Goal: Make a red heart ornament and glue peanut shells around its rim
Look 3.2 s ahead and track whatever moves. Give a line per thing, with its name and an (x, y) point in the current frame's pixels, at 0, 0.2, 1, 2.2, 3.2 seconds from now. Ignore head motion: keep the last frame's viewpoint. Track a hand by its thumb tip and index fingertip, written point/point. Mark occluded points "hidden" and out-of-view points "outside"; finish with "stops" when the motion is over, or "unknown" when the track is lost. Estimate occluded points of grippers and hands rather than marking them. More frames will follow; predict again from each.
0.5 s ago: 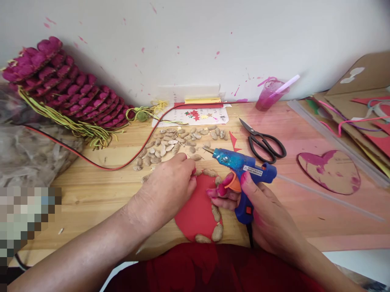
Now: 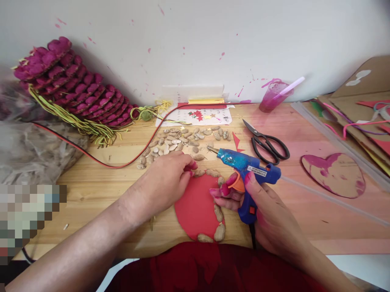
blue hot glue gun: (250, 172) (250, 171) (249, 172) (253, 172) (277, 176)
left hand: (186, 171)/(194, 172) (192, 169)/(195, 174) (196, 171)/(194, 179) (185, 188)/(203, 176) (186, 190)/(200, 176)
right hand: (245, 172)/(232, 182) (244, 172)/(231, 182) (244, 172)/(231, 182) (246, 173)/(233, 183) (272, 175)/(253, 178)

